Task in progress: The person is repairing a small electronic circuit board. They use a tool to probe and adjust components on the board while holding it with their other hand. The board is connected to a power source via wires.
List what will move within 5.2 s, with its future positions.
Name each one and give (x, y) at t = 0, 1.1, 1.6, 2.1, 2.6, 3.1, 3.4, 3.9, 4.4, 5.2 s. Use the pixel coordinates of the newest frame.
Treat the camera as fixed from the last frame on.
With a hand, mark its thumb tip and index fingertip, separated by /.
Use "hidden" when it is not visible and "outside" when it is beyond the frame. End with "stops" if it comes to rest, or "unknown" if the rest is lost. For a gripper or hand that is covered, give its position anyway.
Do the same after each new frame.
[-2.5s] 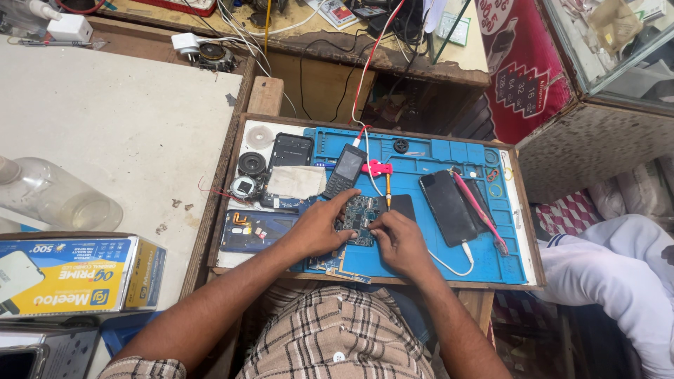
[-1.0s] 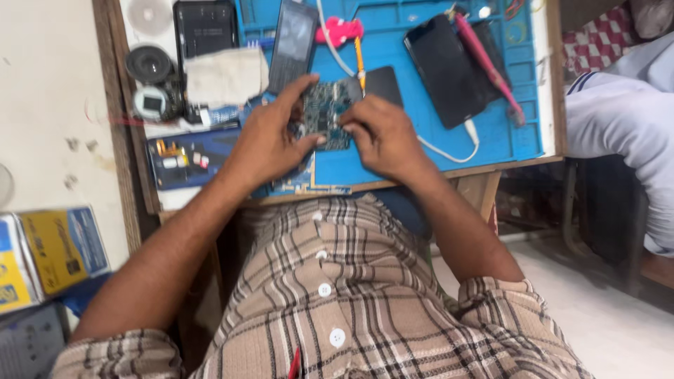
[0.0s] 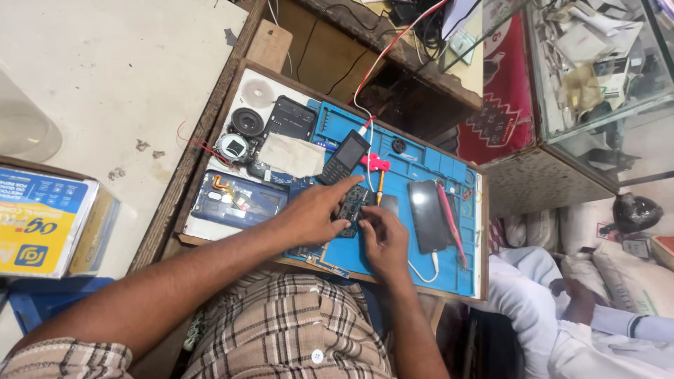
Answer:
left hand: (345, 224)/(359, 174) (363, 219)/(366, 183) (355, 215)/(361, 188) (352, 216)/(358, 193) (352, 224)/(361, 183) (348, 221)/(356, 188) (353, 224)/(363, 187) (352, 232)/(368, 188) (349, 240)/(364, 190) (344, 241)/(358, 191)
right hand: (363, 221)/(366, 209) (375, 214)/(374, 212) (373, 214)/(372, 212) (368, 221)/(367, 220) (388, 217)/(389, 214) (375, 233)/(372, 216) (371, 230)/(371, 225) (372, 231)/(373, 221) (362, 234)/(364, 229) (356, 239)/(356, 232)

